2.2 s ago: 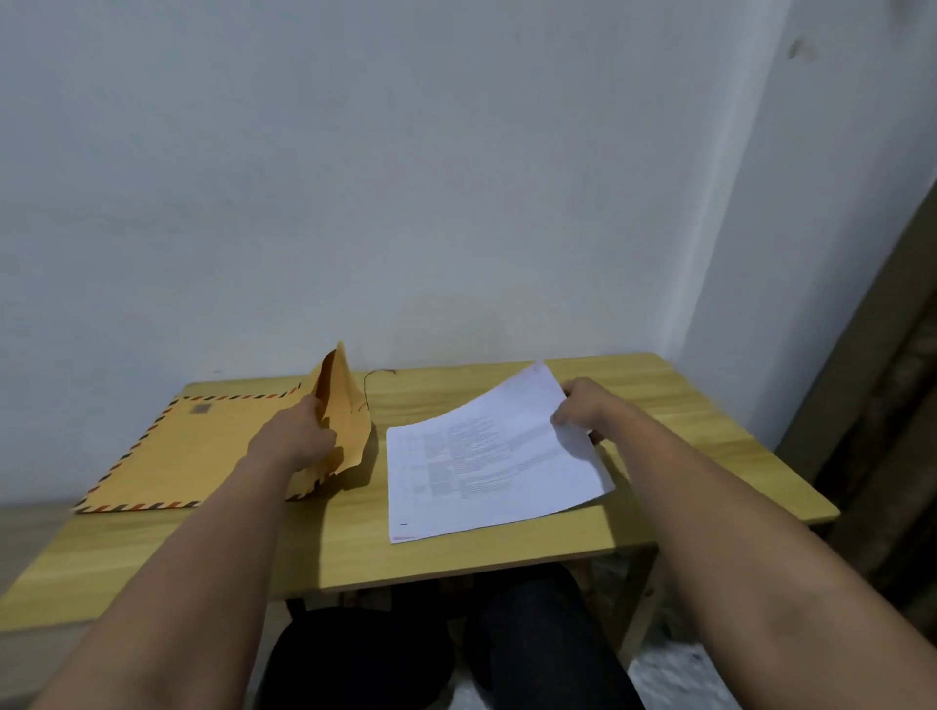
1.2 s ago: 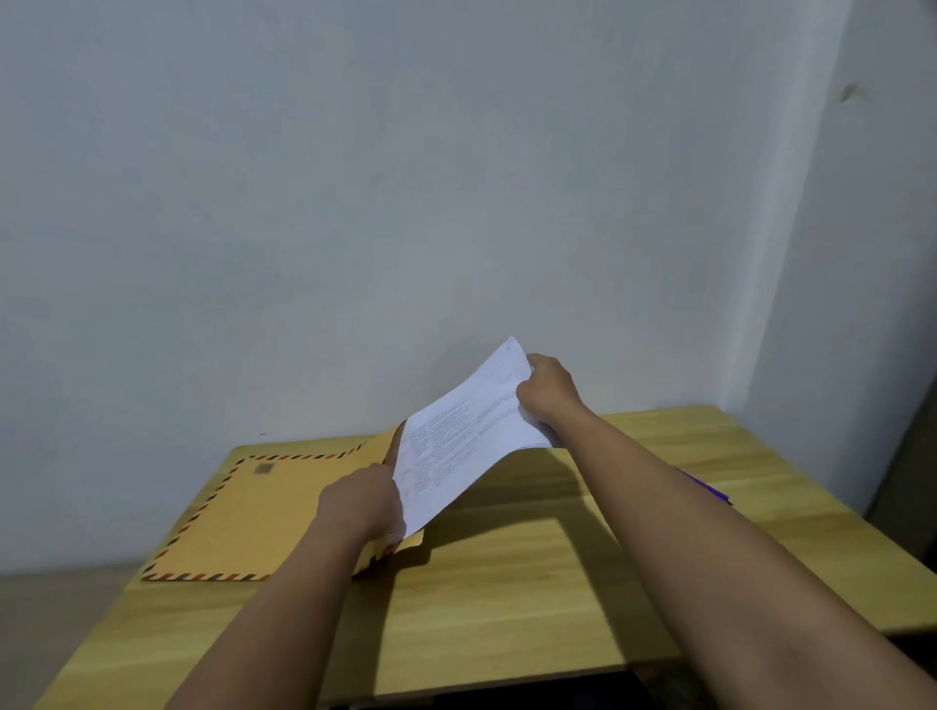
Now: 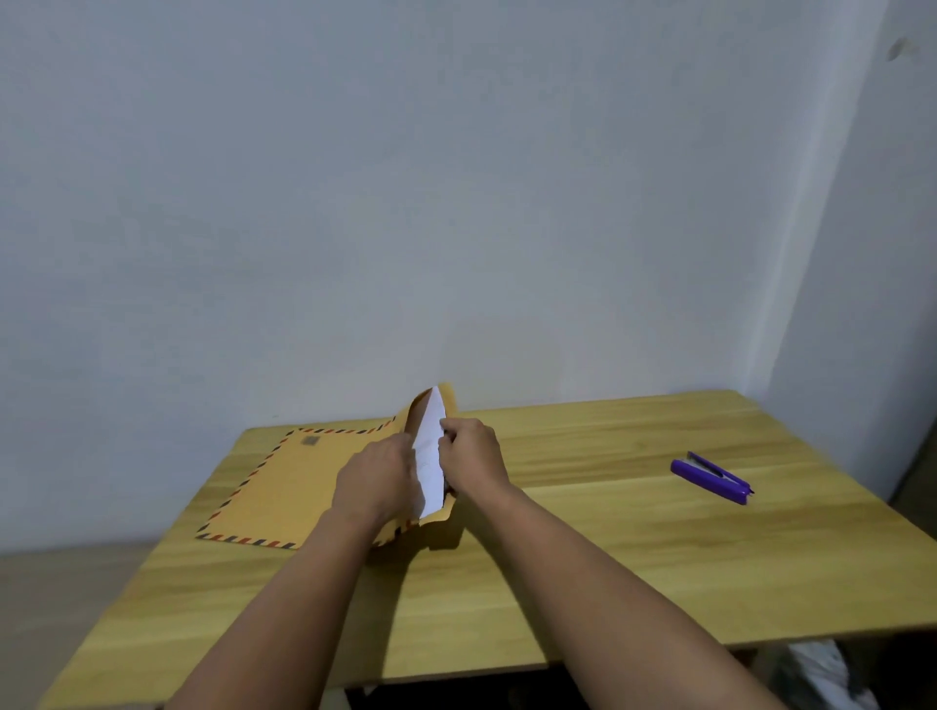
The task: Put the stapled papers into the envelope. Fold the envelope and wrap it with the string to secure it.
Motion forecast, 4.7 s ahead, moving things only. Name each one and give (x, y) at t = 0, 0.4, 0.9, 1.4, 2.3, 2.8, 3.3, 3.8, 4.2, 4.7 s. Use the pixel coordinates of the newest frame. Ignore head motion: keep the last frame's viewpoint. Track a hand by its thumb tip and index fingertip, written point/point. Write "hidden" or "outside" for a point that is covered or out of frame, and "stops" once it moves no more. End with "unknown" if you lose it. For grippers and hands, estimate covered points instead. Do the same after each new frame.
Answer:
yellow string-tie envelope with striped border: (319, 480) (306, 483) (312, 502) (469, 559) (469, 583) (476, 577) stops
left hand: (407, 476)/(409, 459) (404, 452)/(405, 443) (413, 464)/(408, 449) (459, 488)/(439, 427) (452, 487)/(448, 458) stops
right hand: (452, 439)/(444, 422) (432, 457)/(420, 452) (450, 473)/(469, 447) (523, 427)/(506, 422) (493, 465)/(482, 458) (477, 458)/(463, 442) (489, 427)/(490, 436) (479, 453)/(493, 448) (509, 441)/(517, 436) (517, 389)/(517, 390)

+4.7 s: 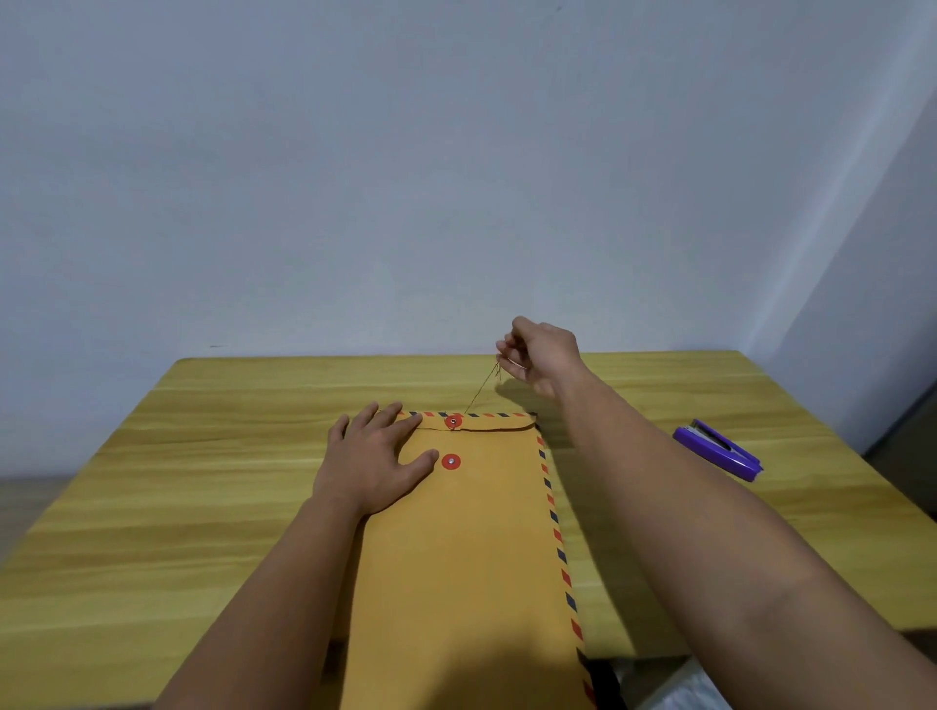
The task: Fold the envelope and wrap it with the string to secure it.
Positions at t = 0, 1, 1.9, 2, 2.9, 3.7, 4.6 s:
left hand: (434, 450)/(419, 412) (428, 448)/(417, 413) (429, 448)/(417, 413) (428, 448)/(417, 414) (414, 448)/(435, 411) (420, 453)/(455, 425) (418, 452)/(453, 424)
right hand: (512, 337)/(513, 339) (461, 378)/(469, 402) (480, 438)/(476, 438) (483, 446)/(474, 445) (458, 479)/(452, 483) (450, 485)/(439, 495) (456, 482)/(451, 473)

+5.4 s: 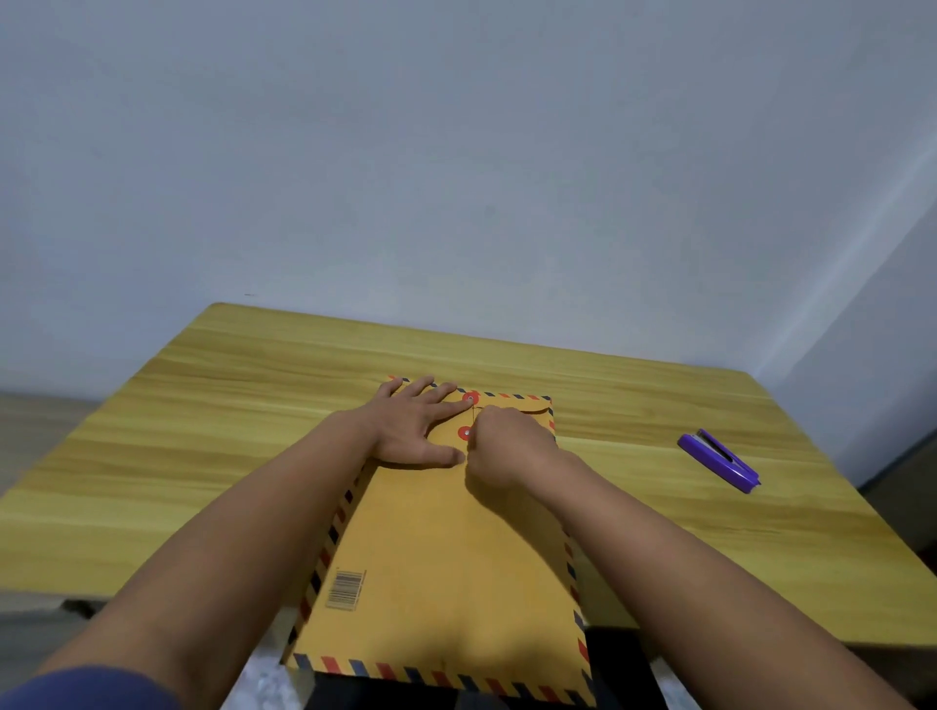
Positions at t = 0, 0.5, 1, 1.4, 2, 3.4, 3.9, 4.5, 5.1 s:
left hand: (460, 453)/(471, 396) (467, 479)/(474, 394) (467, 480)/(457, 425) (468, 480)/(459, 383) (471, 450)/(459, 385) (465, 433)/(442, 379) (441, 416)/(440, 382) (442, 415)/(465, 386) (445, 416)/(466, 388)
right hand: (472, 452)/(478, 437) (479, 459)/(475, 472) (445, 419)/(438, 423) (464, 401)/(458, 398) (495, 392)/(491, 388) (458, 384)/(463, 386) (497, 432)/(498, 446) (480, 449)/(489, 460) (496, 448)/(506, 462)

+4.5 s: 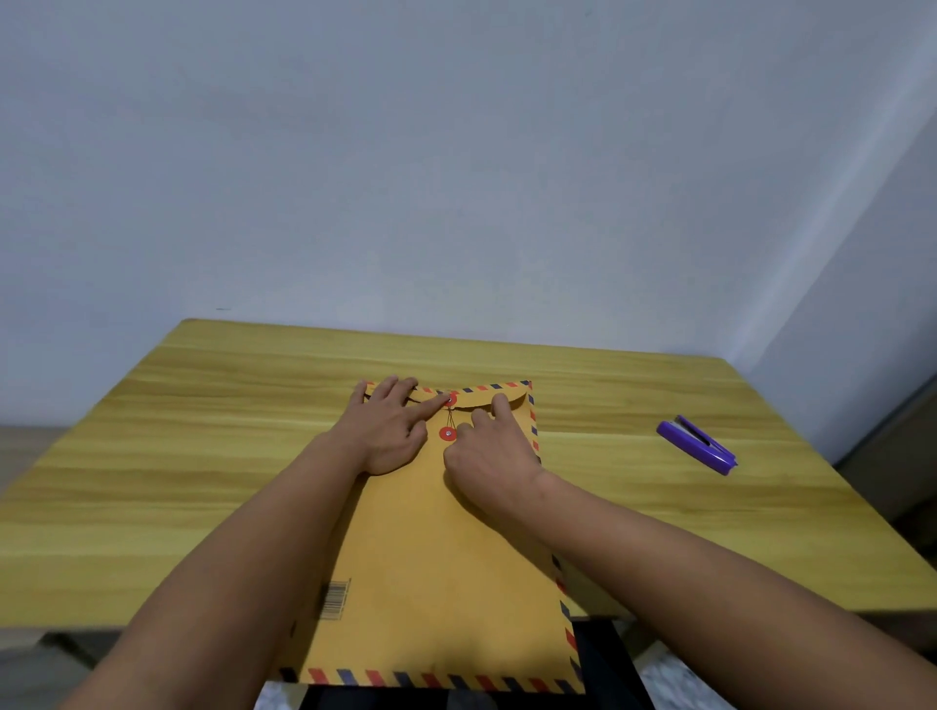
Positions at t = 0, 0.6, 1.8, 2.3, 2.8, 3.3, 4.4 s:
yellow string-tie envelope with striped border: (439, 520) (439, 519) (439, 513) (439, 512) (438, 512) (437, 497) (471, 361)
left hand: (423, 418)/(445, 388) (426, 418)/(446, 390) (425, 419)/(444, 391) (422, 418)/(444, 389) (424, 420)/(427, 376) (425, 411)/(414, 373) (426, 254)/(418, 224)
right hand: (462, 449)/(472, 460) (478, 447)/(489, 460) (450, 395)/(457, 400) (471, 390)/(475, 387) (447, 378)/(448, 389) (472, 402)/(481, 377) (559, 309)/(589, 294)

